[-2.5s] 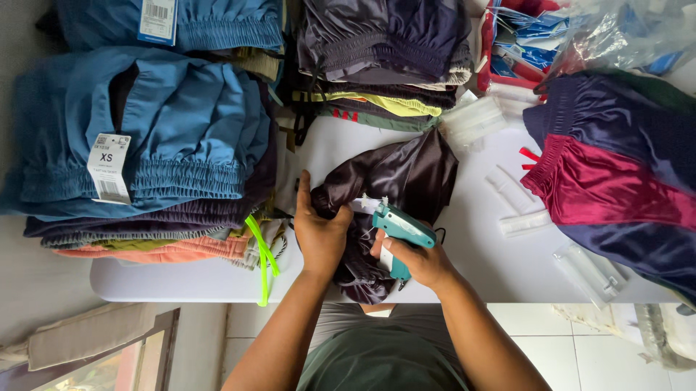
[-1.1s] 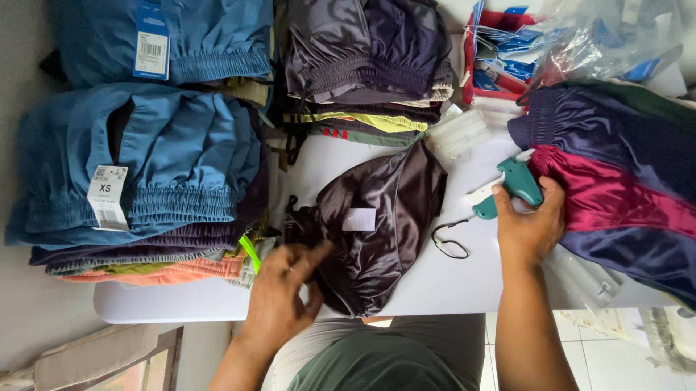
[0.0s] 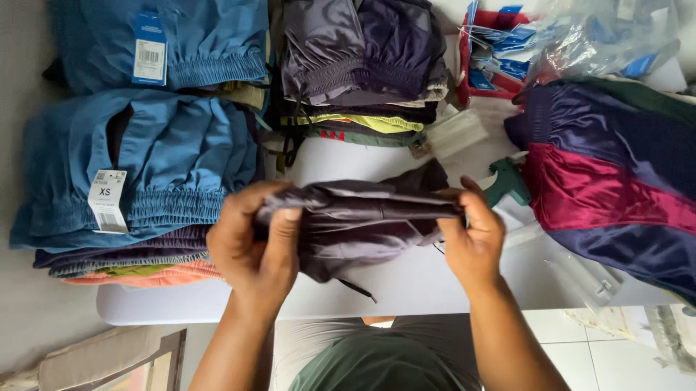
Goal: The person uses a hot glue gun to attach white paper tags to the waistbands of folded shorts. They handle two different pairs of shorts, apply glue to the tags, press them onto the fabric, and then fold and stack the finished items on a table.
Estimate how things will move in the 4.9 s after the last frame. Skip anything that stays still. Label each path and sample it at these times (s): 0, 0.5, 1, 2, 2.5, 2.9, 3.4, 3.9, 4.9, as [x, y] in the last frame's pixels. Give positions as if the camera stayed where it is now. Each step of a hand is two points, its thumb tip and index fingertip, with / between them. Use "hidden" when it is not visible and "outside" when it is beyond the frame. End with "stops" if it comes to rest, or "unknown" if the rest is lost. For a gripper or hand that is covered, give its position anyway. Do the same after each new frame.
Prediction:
dark brown satin shorts: [359, 223] [372, 223] [380, 224] [370, 218] [363, 218] [373, 221] [398, 230] [393, 228] [347, 231]
left hand: [289, 204]/[283, 191] [318, 208]/[304, 182] [307, 214]/[302, 211] [268, 231]/[288, 216] [279, 211]/[301, 199] [277, 246]/[289, 222] [316, 249]/[305, 271] [337, 257]/[334, 214] [337, 278]/[320, 220]
right hand: [436, 200]/[437, 201] [414, 166]/[428, 139] [444, 214]/[455, 189] [472, 208]/[497, 191] [349, 273]/[340, 284] [429, 212]/[414, 204] [540, 227]/[507, 193] [450, 227]/[464, 219] [378, 231]/[370, 224]

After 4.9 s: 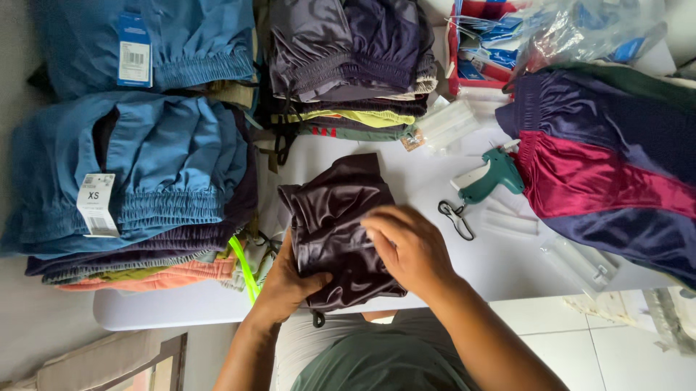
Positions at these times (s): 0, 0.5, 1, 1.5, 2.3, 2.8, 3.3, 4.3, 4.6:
left hand: [333, 277]/[314, 220] [332, 281]/[310, 216] [333, 244]/[323, 226] [387, 310]/[384, 264] [388, 315]/[397, 283] [399, 307]/[400, 280] [321, 253]/[305, 226] [305, 234]/[333, 229] [311, 231]/[343, 224]
right hand: [372, 228]/[363, 221] [340, 198]/[338, 199] [327, 180]/[320, 155] [368, 182]/[374, 183] [374, 175]/[375, 166] [388, 165]/[392, 163] [377, 225]/[399, 223] [402, 188]/[413, 184] [401, 211]/[384, 220]

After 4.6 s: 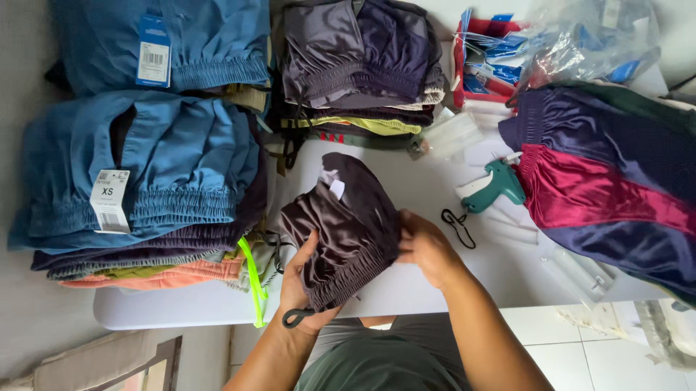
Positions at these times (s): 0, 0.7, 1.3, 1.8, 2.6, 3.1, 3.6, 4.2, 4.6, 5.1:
dark brown satin shorts: [343, 230] [362, 192] [346, 180] [349, 177] [358, 54] stops
navy and crimson satin shorts: [609, 190] [609, 190] [609, 190] [609, 190] [609, 190] [609, 190] [609, 190] [609, 190] [609, 190] [642, 197]
left hand: [316, 231]/[347, 225] [320, 186]/[325, 191] [323, 161]/[326, 167] [325, 171]/[334, 175] [304, 56]/[286, 46] [347, 25]/outside [351, 44]/[310, 20] [349, 45]/[320, 17] [392, 180]/[398, 169] [406, 224]/[412, 212]
right hand: [404, 214]/[387, 223] [411, 184]/[412, 161] [428, 162]/[393, 184] [438, 164]/[367, 160] [394, 52]/[413, 42] [374, 37]/outside [358, 48]/[377, 29] [371, 67]/[383, 42] [494, 147]/[509, 129] [629, 144]/[635, 130]

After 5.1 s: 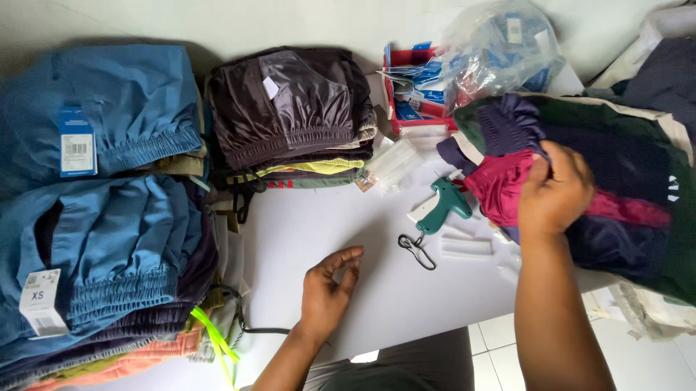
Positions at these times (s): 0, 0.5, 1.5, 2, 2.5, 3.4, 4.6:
navy and crimson satin shorts: [571, 195] [397, 247] [305, 268] [322, 260] [324, 261] [321, 257] [348, 251]
left hand: [356, 264]/[361, 251] [363, 229]/[391, 203] [229, 298]/[260, 247] [278, 307]/[277, 285] [280, 305]/[282, 282] [258, 298]/[269, 289] [308, 255]/[307, 240]
right hand: [541, 157]/[542, 143] [424, 301]/[411, 305] [391, 262]/[382, 245] [378, 233]/[374, 220] [352, 262]/[345, 251] [376, 270]/[366, 259] [335, 240]/[333, 236]

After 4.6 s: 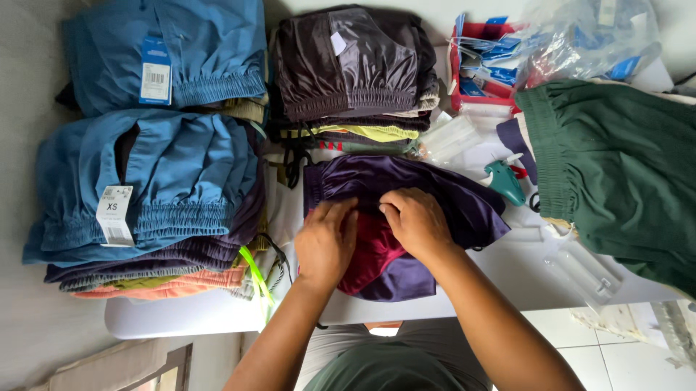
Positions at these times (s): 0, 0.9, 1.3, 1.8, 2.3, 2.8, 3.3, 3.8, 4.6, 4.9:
navy and crimson satin shorts: [391, 223] [394, 223] [395, 222] [392, 224] [373, 232] [378, 236] [377, 236] [378, 238] [376, 235] [369, 238]
white paper barcode tag: hidden hidden hidden hidden hidden hidden hidden hidden [440, 163] [372, 207]
clear pack of plastic fasteners: [450, 138] [450, 138] [450, 138] [450, 138] [450, 138] [450, 138] [463, 138] [474, 138] [470, 144] [485, 157]
left hand: [356, 217]/[357, 202] [348, 203]/[354, 189] [368, 217]/[364, 189] [358, 235]/[357, 223] [305, 221]/[311, 228] [351, 228]/[357, 227] [351, 230]/[350, 226] [345, 229]/[347, 225] [371, 214]/[372, 208] [361, 206]/[362, 201]
right hand: [383, 208]/[381, 205] [369, 233]/[369, 230] [374, 207]/[372, 200] [367, 223]/[362, 219] [395, 219]/[403, 211] [426, 167]/[425, 161] [452, 156]/[455, 148] [453, 165]/[464, 160] [452, 172]/[458, 168] [377, 214]/[377, 213]

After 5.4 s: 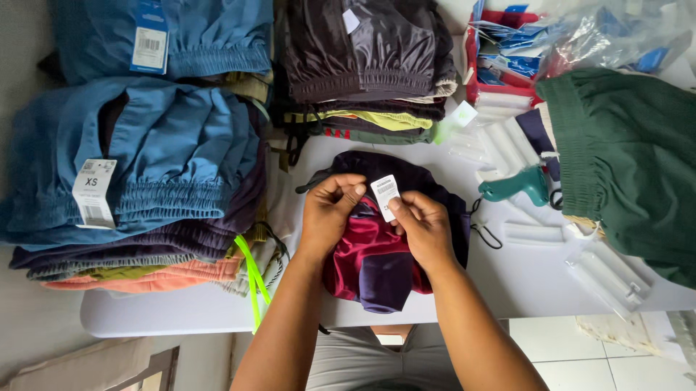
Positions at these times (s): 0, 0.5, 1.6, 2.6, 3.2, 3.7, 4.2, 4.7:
white paper barcode tag: [387, 198] [416, 191] [402, 203] [395, 212] [400, 207] [398, 210] [394, 211] [395, 218]
left hand: [363, 185]/[363, 176] [366, 205]/[359, 183] [370, 208]/[367, 173] [369, 214]/[363, 186] [380, 237]/[380, 208] [374, 225]/[379, 224] stops
right hand: [391, 202]/[389, 205] [412, 199]/[411, 195] [392, 212]/[396, 208] [380, 216]/[384, 210] [389, 215]/[394, 206] [390, 216]/[393, 209] [387, 215]/[392, 215] [387, 219]/[393, 218]

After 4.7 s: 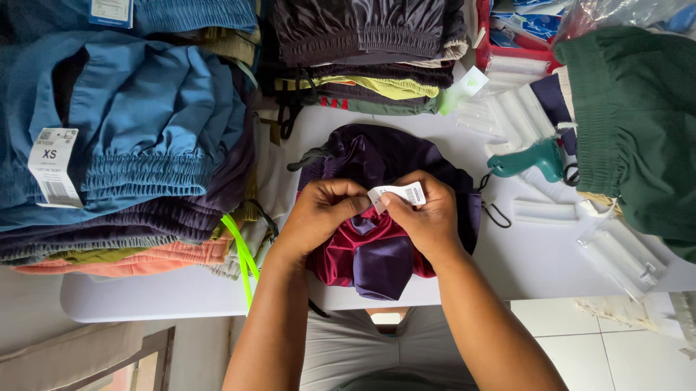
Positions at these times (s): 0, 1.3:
white paper barcode tag: [396, 195] [389, 210]
left hand: [371, 202]/[376, 204] [354, 202]/[362, 178]
right hand: [386, 197]/[394, 195] [367, 215]/[375, 206]

